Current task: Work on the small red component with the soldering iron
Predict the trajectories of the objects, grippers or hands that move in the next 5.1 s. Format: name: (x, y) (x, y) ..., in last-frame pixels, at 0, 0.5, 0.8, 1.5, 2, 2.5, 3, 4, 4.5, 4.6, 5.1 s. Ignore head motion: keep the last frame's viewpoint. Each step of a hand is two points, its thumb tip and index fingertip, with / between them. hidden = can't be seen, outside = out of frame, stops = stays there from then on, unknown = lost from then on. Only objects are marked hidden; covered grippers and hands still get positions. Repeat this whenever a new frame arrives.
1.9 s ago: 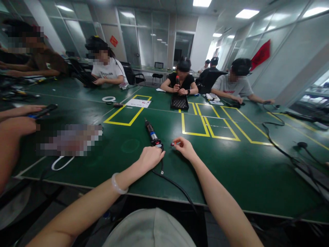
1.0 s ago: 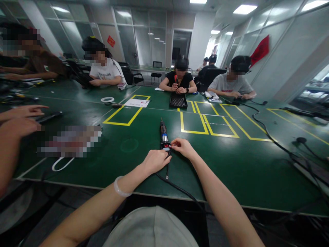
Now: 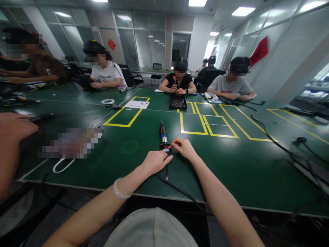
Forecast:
black corded soldering iron with blue label: (164, 139) (164, 136) (158, 136) (112, 129) (110, 130) (109, 130) (109, 130) (109, 130) (110, 132) (114, 131) (143, 136)
small red component: (170, 146) hidden hidden hidden hidden (156, 140) (167, 146) (168, 146) (167, 147) (166, 147) (170, 145)
left hand: (171, 156)/(165, 161) (172, 146)/(173, 145) (164, 147)/(166, 147) (116, 139)/(116, 134) (113, 139)/(108, 138) (158, 138)/(159, 138) (169, 149)/(168, 148) (124, 140)/(123, 137) (110, 146)/(104, 154) (120, 145)/(116, 152) (157, 150)/(152, 155)
right hand: (173, 145)/(172, 146) (173, 143)/(173, 145) (174, 143)/(173, 143) (173, 145)/(171, 144) (173, 146)/(171, 144) (171, 144)/(170, 145) (168, 147)/(169, 147) (169, 149)/(170, 146) (168, 149)/(169, 147) (168, 149)/(169, 147) (171, 146)/(171, 143)

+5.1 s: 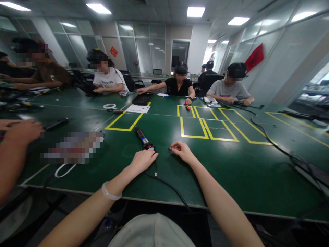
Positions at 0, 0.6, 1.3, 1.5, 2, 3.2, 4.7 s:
black corded soldering iron with blue label: (144, 140) (163, 144) (163, 144) (163, 144) (163, 144) (139, 141) (107, 138)
small red component: (170, 149) (170, 152) (169, 152) (169, 152) (169, 152) hidden (127, 142)
left hand: (158, 154)/(153, 159) (171, 164)/(166, 168) (170, 163)/(165, 167) (170, 163)/(165, 167) (164, 151)/(163, 155) (146, 151)/(148, 152) (129, 142)/(127, 142)

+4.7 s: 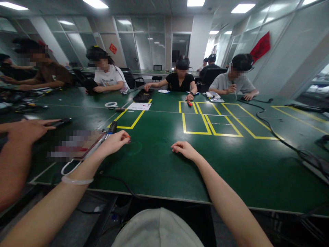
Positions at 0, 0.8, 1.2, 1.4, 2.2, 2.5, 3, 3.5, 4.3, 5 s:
black corded soldering iron with blue label: (109, 135) (109, 135) (109, 135) (109, 135) (109, 135) (109, 135) (109, 135) (108, 136) (151, 137) (167, 139)
small red component: (129, 140) (155, 144) (171, 146) (170, 146) (172, 146) (171, 147) (170, 148) (169, 150) (171, 146) (174, 146)
left hand: (131, 139)/(129, 139) (171, 150)/(175, 144) (170, 149)/(170, 147) (169, 149)/(169, 147) (171, 148)/(171, 149) (170, 149)/(170, 149) (152, 143)/(151, 139) (107, 151)/(99, 156) (162, 150)/(156, 150) (174, 156)/(169, 157)

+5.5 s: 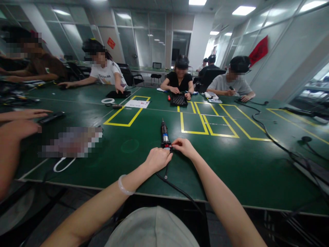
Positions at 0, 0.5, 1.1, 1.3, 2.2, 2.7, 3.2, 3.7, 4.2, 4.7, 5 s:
black corded soldering iron with blue label: (166, 137) (165, 135) (144, 135) (125, 134) (107, 131) stops
left hand: (172, 153)/(167, 156) (174, 146)/(174, 140) (152, 146)/(152, 146) (133, 144)/(135, 141) (110, 137)/(106, 137) (167, 138)/(170, 138) (171, 147)/(169, 142) (169, 144)/(169, 142) (169, 143)/(168, 142) (162, 141)/(163, 139) (120, 145)/(117, 139)

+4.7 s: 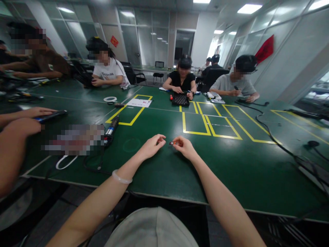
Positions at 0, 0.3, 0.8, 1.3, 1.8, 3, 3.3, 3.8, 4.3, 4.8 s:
black corded soldering iron with blue label: (110, 130) (110, 130) (114, 131) (142, 134) (168, 137) (168, 137) (168, 135) (143, 134) (108, 132) (109, 130)
left hand: (164, 142)/(165, 139) (122, 144)/(119, 138) (117, 144)/(112, 149) (157, 146)/(152, 149) (174, 156)/(169, 159) (170, 143)/(170, 141) (176, 146)/(176, 146) (148, 144)/(150, 144) (113, 139)/(111, 135) (115, 139)/(109, 138)

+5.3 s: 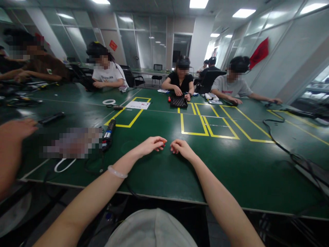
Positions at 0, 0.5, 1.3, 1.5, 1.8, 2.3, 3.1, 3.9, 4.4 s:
left hand: (164, 143)/(166, 143) (169, 151)/(170, 148) (167, 149)/(166, 147) (167, 149)/(166, 147) (167, 149)/(167, 146) (165, 149)/(165, 151) stops
right hand: (172, 144)/(171, 147) (168, 147)/(170, 148) stops

